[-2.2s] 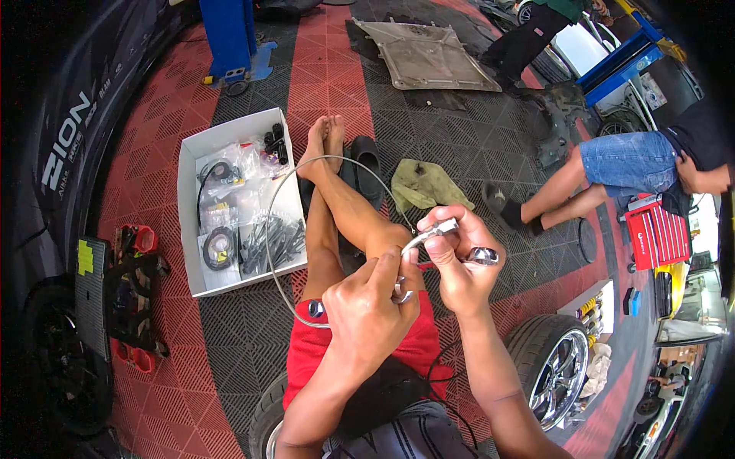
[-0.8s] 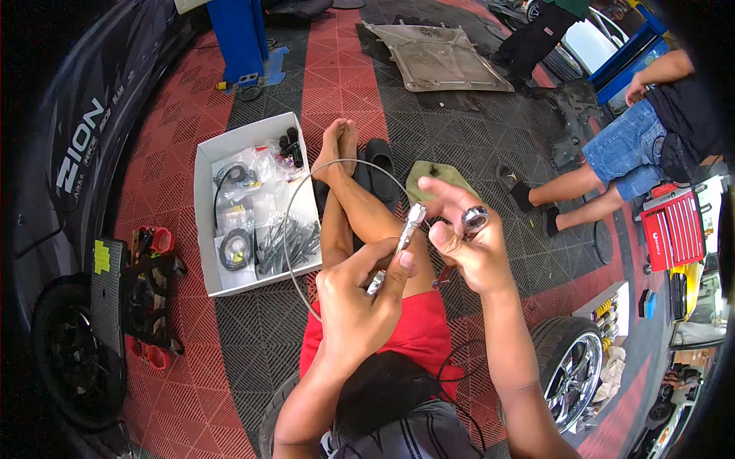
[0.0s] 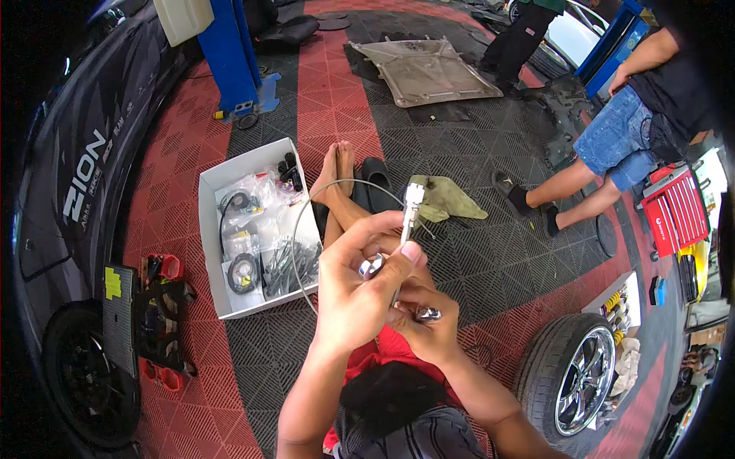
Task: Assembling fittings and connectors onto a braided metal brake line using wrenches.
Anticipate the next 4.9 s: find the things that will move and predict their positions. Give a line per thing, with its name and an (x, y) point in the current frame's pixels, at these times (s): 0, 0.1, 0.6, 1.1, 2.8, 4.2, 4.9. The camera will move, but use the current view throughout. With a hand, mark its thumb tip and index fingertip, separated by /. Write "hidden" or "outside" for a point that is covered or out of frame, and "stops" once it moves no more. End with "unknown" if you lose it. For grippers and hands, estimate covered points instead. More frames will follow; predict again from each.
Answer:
braided metal brake line with fitting: (297, 275) (301, 272) (424, 313) (425, 333) (407, 362) (393, 365) (411, 389)
small silver combination wrench: (370, 269) (377, 270) (298, 253) (453, 204) (470, 234) (469, 244) (488, 280)
larger silver combination wrench: (423, 314) (434, 311) (596, 282) (570, 300) (479, 321) (479, 328) (484, 343)
left hand: (410, 247)/(404, 221) (424, 244)/(419, 214) (329, 237)/(317, 214) (524, 202)/(520, 159) (515, 161)/(520, 163) (519, 165)/(529, 189) (524, 187)/(536, 210)
right hand: (384, 316)/(385, 300) (394, 305)/(395, 289) (615, 272)/(603, 253) (578, 309)/(562, 297) (462, 318)/(430, 315) (463, 330)/(432, 327) (468, 347)/(438, 348)

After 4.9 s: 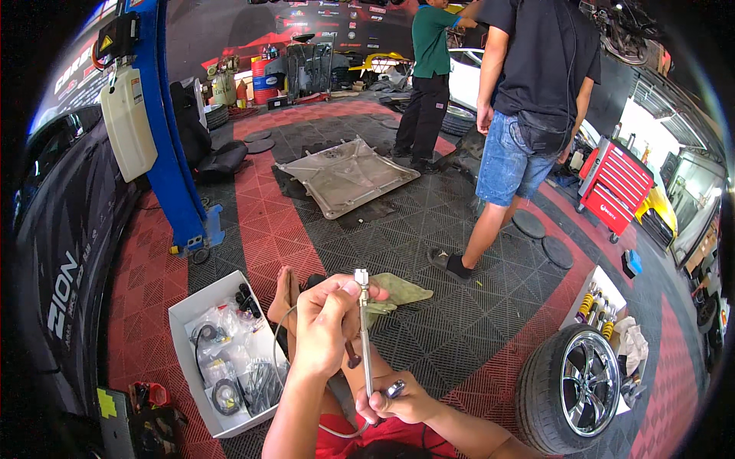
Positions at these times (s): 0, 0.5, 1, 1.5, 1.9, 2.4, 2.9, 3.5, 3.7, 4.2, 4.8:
braided metal brake line with fitting: (326, 430) (327, 434) (307, 423) (305, 423) (304, 422) (308, 423) (303, 421) stops
small silver combination wrench: (348, 347) (355, 357) (333, 343) (332, 347) (329, 344) (335, 356) (330, 359) (325, 359) stops
left hand: (351, 281)/(375, 290) (355, 287)/(380, 297) (334, 283)/(362, 288) (331, 281)/(357, 290) (326, 276)/(355, 288) (315, 282)/(359, 289) (312, 280)/(357, 278) (307, 281)/(347, 277) (306, 281)/(345, 282) (314, 289)/(346, 295) (323, 300)/(345, 302)
right hand: (374, 399)/(356, 406) (377, 404)/(359, 410) (366, 398)/(348, 405) (363, 402)/(348, 409) (363, 404)/(348, 411) (362, 413)/(353, 415) stops

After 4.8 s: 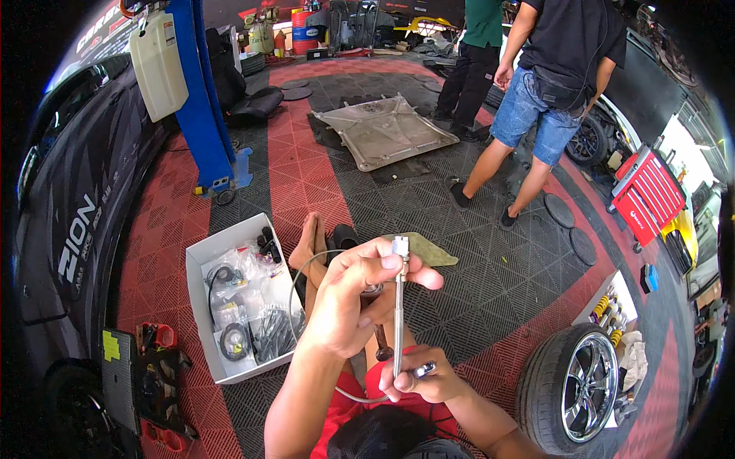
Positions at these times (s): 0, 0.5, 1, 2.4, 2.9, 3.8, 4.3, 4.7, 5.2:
braided metal brake line with fitting: (339, 390) (339, 390) (337, 387) (323, 380) (319, 401) (324, 391) (325, 389) (320, 394) (322, 396)
small silver combination wrench: (379, 328) (376, 326) (371, 321) (356, 314) (351, 288) (333, 283) (337, 286) (338, 313) (346, 292)
larger silver combination wrench: (420, 372) (418, 372) (418, 369) (408, 363) (402, 386) (422, 356) (426, 354) (419, 363) (419, 360)
left hand: (389, 260)/(411, 264) (386, 262)/(409, 265) (381, 258)/(405, 265) (381, 277)/(389, 261) (384, 281)/(384, 260) (368, 268)/(367, 262) (373, 273)/(369, 270) (378, 273)/(380, 277) (383, 277)/(383, 275)
right hand: (397, 384)/(384, 386) (394, 384)/(383, 384) (397, 377)/(383, 380) (384, 354)/(369, 362) (394, 347)/(380, 363) (397, 344)/(381, 359) (400, 346)/(389, 364) (392, 355)/(381, 372) (392, 354)/(382, 372)

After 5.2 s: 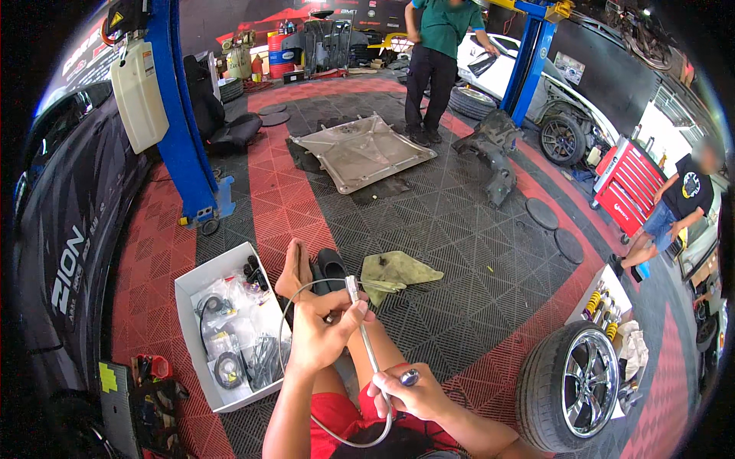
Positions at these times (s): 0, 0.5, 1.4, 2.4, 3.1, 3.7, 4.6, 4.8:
braided metal brake line with fitting: (315, 420) (317, 422) (276, 383) (263, 345) (263, 395) (257, 400) (256, 384) (254, 359)
small silver combination wrench: (328, 320) (330, 320) (338, 333) (326, 404) (368, 432) (372, 404) (384, 426) (371, 404)
larger silver combination wrench: (407, 380) (408, 380) (410, 363) (392, 330) (360, 355) (373, 345) (372, 364) (368, 372)
left hand: (363, 304)/(364, 301) (363, 299)/(367, 298) (377, 327)/(372, 319) (303, 346)/(311, 352) (355, 425)/(386, 422) (356, 388)/(371, 374) (346, 388)/(356, 380) (333, 383)/(356, 382)
right hand: (380, 376)/(371, 393) (380, 377)/(371, 394) (384, 365)/(381, 366) (374, 338)/(372, 337) (347, 364)/(346, 360) (347, 356)/(345, 349) (356, 371)/(349, 370) (355, 375)/(348, 369)

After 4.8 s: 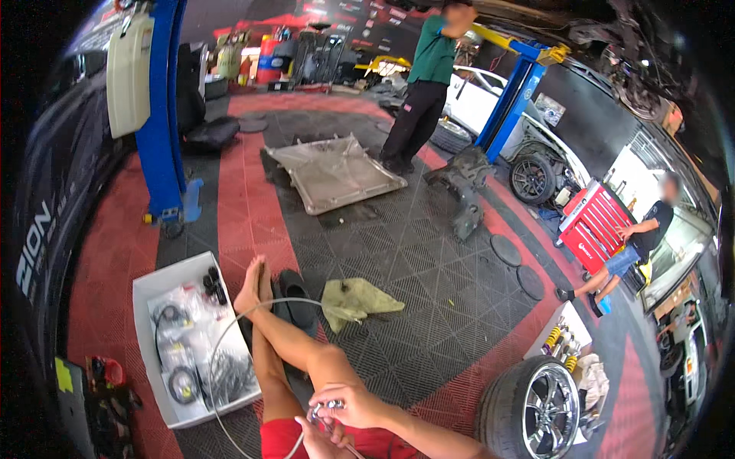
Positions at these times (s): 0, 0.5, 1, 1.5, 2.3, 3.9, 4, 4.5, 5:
braided metal brake line with fitting: (211, 384) (228, 339) (257, 325) (254, 326) (234, 344) (210, 416) (211, 418) (210, 416) (216, 423)
small silver combination wrench: (336, 437) hidden hidden hidden (302, 426) (337, 441) (337, 440) (327, 439) (325, 457)
larger silver combination wrench: (333, 405) (312, 406) (314, 411) (313, 417) (338, 388) (364, 394) (369, 398) (399, 407) (340, 409)
left hand: (296, 414)/(321, 415) (290, 410)/(309, 413) (297, 410)/(317, 402) (288, 413)/(311, 404) (288, 411)/(305, 406) (295, 409)/(308, 410) (296, 408)/(309, 410) (286, 408)/(297, 406) (289, 420)/(302, 420)
right hand: (319, 407)/(312, 401) (307, 411)/(301, 402) (314, 418)/(313, 411) (312, 421)/(309, 411) (324, 384)/(324, 394) (357, 390)/(360, 385) (368, 393)/(371, 387) (417, 407)/(417, 407) (341, 412)/(346, 406)

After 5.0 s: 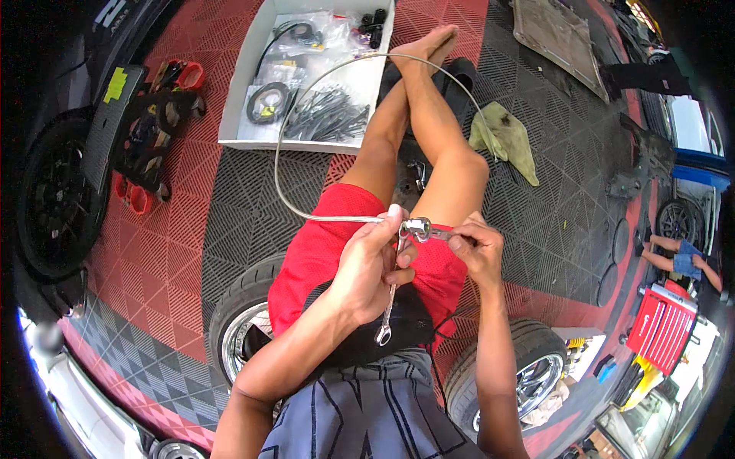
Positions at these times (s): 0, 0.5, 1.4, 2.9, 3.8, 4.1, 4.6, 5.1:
braided metal brake line with fitting: (277, 155) (266, 158) (270, 155) (267, 154) (280, 140) (282, 133) (290, 139) (277, 150)
small silver combination wrench: (393, 289) (377, 290) (378, 288) (379, 280) (373, 277) (373, 273) (388, 282) (393, 285)
larger silver combination wrench: (446, 235) (432, 229) (421, 242) (421, 238) (412, 244) (406, 245) (420, 250) (435, 250)
left hand: (390, 207)/(407, 218) (371, 201)/(391, 214) (374, 202)/(393, 221) (383, 198)/(384, 219) (374, 197)/(390, 212) (371, 196)/(389, 208) (380, 194)/(400, 212) (386, 200)/(406, 215)
right hand: (447, 241)/(452, 237) (427, 238)/(441, 237) (421, 248)/(424, 241) (421, 247)/(433, 243) (410, 253)/(423, 253) (403, 256)/(414, 259) (415, 257)/(423, 254) (430, 256)/(440, 251)

